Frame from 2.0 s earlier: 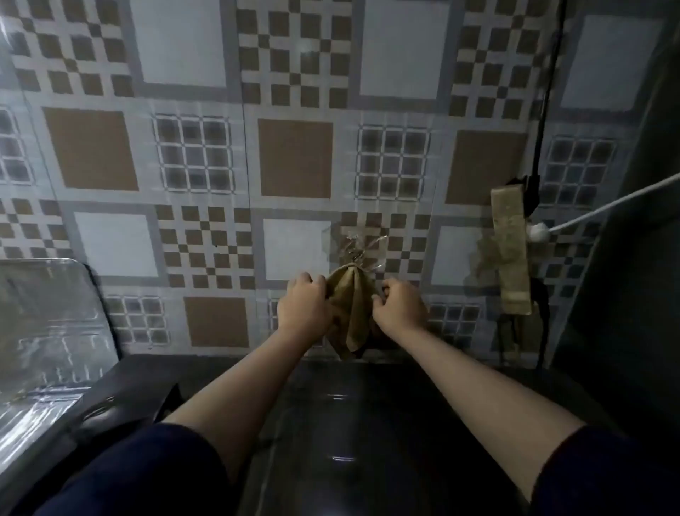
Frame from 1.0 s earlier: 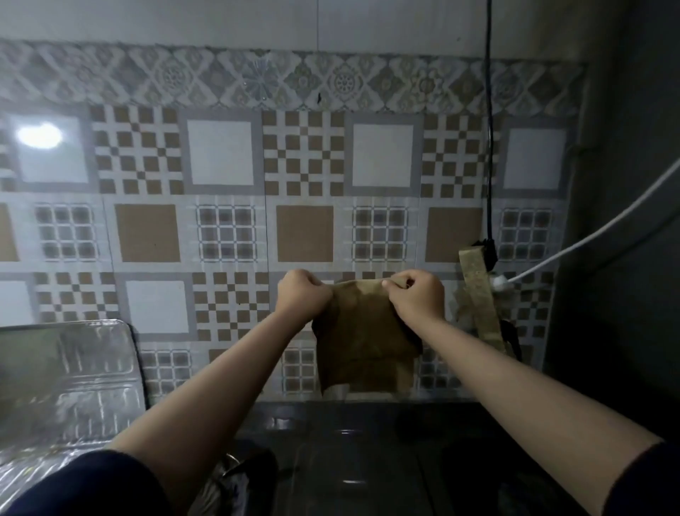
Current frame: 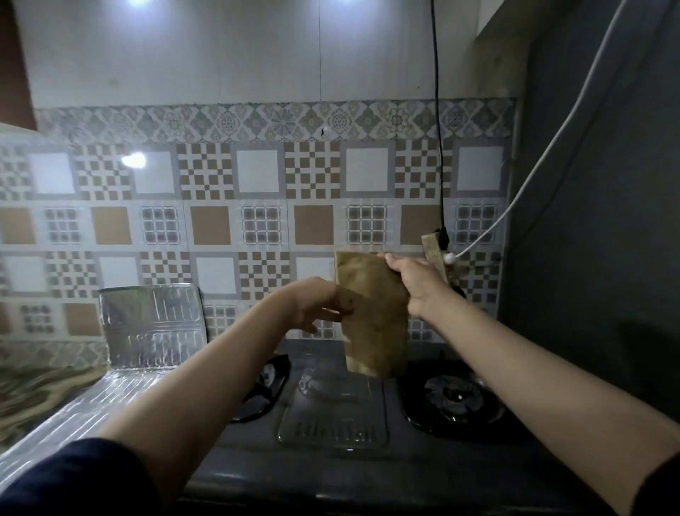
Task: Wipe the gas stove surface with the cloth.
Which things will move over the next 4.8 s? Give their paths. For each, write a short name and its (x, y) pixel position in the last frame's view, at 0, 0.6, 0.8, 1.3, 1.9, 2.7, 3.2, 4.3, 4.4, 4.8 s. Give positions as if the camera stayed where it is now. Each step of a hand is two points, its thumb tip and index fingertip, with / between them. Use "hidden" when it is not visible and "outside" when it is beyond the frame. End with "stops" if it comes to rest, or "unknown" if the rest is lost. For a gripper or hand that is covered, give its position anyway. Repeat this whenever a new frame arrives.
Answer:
brown cloth: (374, 313) (305, 402) (264, 415) (169, 395) (154, 352) (106, 433) (141, 454) (217, 463) (225, 463) (261, 468)
left hand: (347, 309)/(353, 312) (289, 369)/(290, 360) (245, 397)/(237, 383) (140, 390)/(137, 382) (144, 371)/(136, 379) (152, 466)/(105, 433) (152, 470)/(96, 436) (158, 459)/(132, 425) (180, 449)/(146, 424) (204, 442)/(152, 428)
right hand: (383, 258)/(373, 257) (333, 351)/(325, 375) (271, 391)/(284, 357) (166, 390)/(177, 378) (148, 355)/(142, 358) (148, 434)/(123, 429) (184, 439)/(142, 441) (247, 442)/(200, 453) (252, 442)/(206, 454) (286, 451)/(243, 461)

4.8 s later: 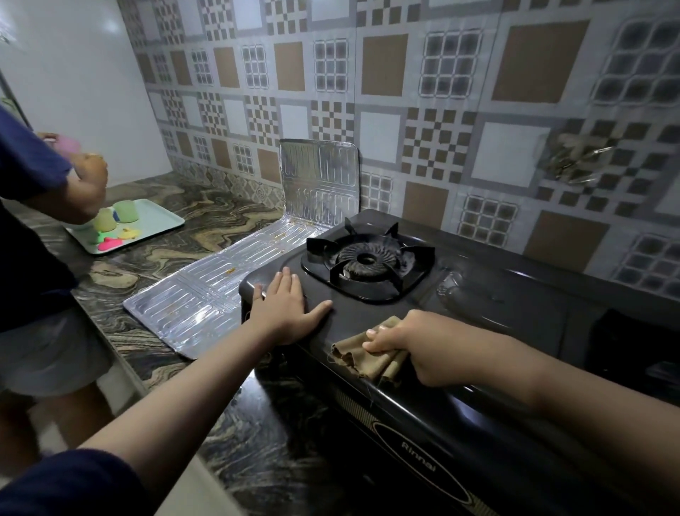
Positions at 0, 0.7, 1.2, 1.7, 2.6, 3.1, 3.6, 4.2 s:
brown cloth: (370, 354) (387, 295) (293, 268) (303, 289) (453, 255) (441, 270) (415, 305) (399, 330)
left hand: (329, 301)/(292, 271) (331, 310)/(275, 266) (331, 318)/(269, 270) (329, 319)/(267, 270) (356, 304)/(302, 268) stops
right hand: (401, 351)/(354, 339) (399, 286)/(392, 292) (305, 263)/(297, 262) (326, 284)/(304, 295) (470, 264)/(446, 250) (443, 275)/(435, 255) (417, 311)/(408, 282) (405, 341)/(381, 311)

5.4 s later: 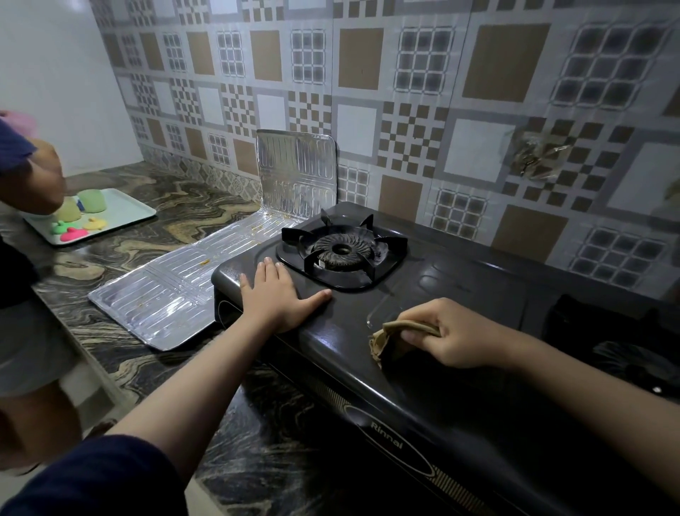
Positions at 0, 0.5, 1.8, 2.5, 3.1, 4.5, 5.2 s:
brown cloth: (393, 339) (435, 320) (439, 284) (403, 335) (381, 355) (536, 265) (494, 276)
left hand: (329, 290)/(276, 259) (353, 298)/(334, 272) (398, 391)/(380, 288) (386, 383)/(375, 289) (342, 395)/(363, 291) (420, 350)/(425, 284) (417, 317)/(427, 285)
right hand: (398, 335)/(392, 346) (425, 299)/(417, 311) (442, 291)/(430, 270) (407, 344)/(391, 311) (417, 385)/(372, 334) (541, 259)/(533, 266) (512, 301)/(501, 265)

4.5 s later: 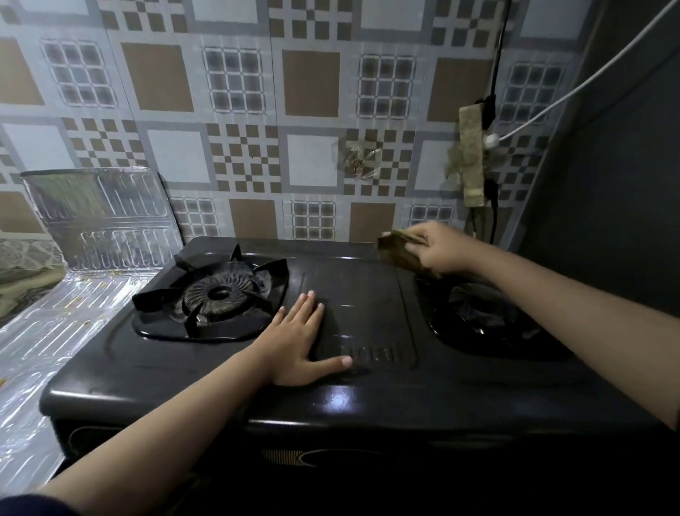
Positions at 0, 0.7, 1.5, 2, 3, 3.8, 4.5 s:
brown cloth: (402, 251) (368, 267) (375, 353) (374, 378) (563, 353) (430, 377) (421, 379)
left hand: (351, 362)/(322, 297) (333, 332)/(323, 297) stops
right hand: (404, 246)/(399, 252) (388, 283)/(369, 256) (414, 376)/(367, 331) (415, 398)/(368, 373) (560, 366)/(580, 343) (429, 387)/(434, 346) (422, 365)/(430, 375)

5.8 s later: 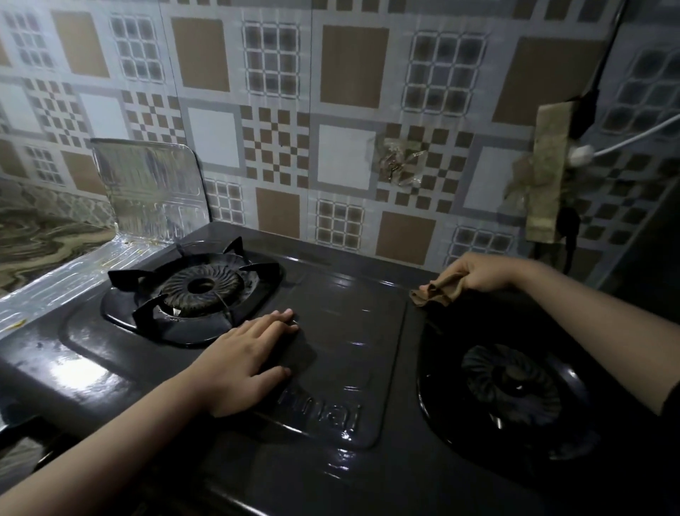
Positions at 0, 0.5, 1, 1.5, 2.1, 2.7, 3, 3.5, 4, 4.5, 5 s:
brown cloth: (438, 293) (471, 298) (488, 293) (500, 297) (520, 307) (592, 344) (616, 363) (585, 318) (318, 244) (270, 246) (303, 269)
left hand: (289, 371)/(301, 321) (291, 370)/(303, 320) (289, 371)/(301, 321) (290, 371)/(302, 322) (289, 372)/(302, 321) (289, 373)/(299, 323) (288, 375)/(299, 323) (289, 373)/(303, 317) (267, 344)/(258, 304) (165, 320)/(77, 310) (167, 324)/(82, 311)
right hand: (451, 296)/(428, 292) (488, 302)/(462, 299) (498, 301)/(480, 294) (520, 305)/(492, 302) (545, 321)/(517, 311) (626, 350)/(583, 355) (631, 357)/(623, 359) (570, 311)/(581, 310) (337, 249)/(329, 250) (286, 245)/(266, 236) (331, 265)/(297, 262)

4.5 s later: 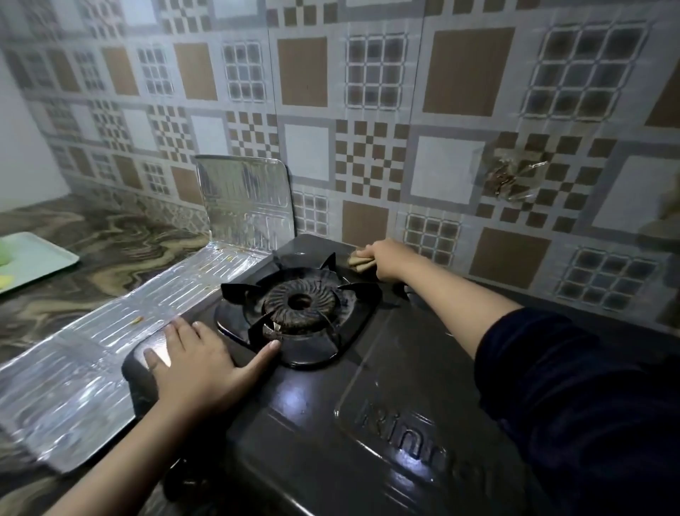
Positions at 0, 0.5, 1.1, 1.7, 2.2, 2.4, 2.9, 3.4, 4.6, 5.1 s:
brown cloth: (362, 264) (400, 291) (333, 228) (261, 261) (266, 250) (272, 249) (288, 251) (333, 253) (389, 280) (360, 253)
right hand: (380, 263)/(357, 253) (433, 289)/(392, 283) (343, 225)/(330, 232) (271, 252)/(257, 259) (277, 247)/(272, 251) (277, 251)/(278, 253) (293, 256)/(297, 254) (330, 250)/(339, 251) (378, 273)/(382, 273) (357, 239)/(362, 247)

